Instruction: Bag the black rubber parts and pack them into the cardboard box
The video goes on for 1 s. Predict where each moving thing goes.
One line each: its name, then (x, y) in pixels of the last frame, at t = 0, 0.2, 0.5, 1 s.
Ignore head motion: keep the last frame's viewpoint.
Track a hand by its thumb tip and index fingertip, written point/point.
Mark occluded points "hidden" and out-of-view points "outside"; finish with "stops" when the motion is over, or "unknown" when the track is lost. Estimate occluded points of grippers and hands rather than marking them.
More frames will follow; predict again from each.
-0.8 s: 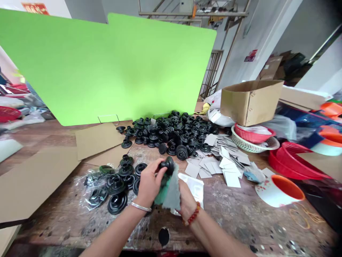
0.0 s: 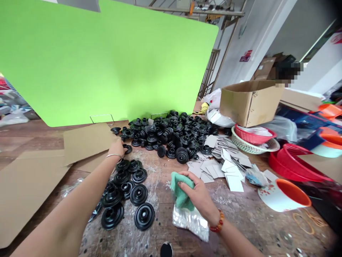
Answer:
green cloth: (182, 190) (182, 188) (180, 181) (172, 202)
black round rubber part: (127, 149) (128, 150) (135, 147) (165, 188)
left hand: (128, 147)/(124, 144) (129, 149)/(127, 145) (142, 149)/(142, 148) (166, 187)/(165, 177)
right hand: (179, 182)/(178, 176) (179, 180)/(177, 175) (180, 174)/(178, 168) (179, 181)/(166, 189)

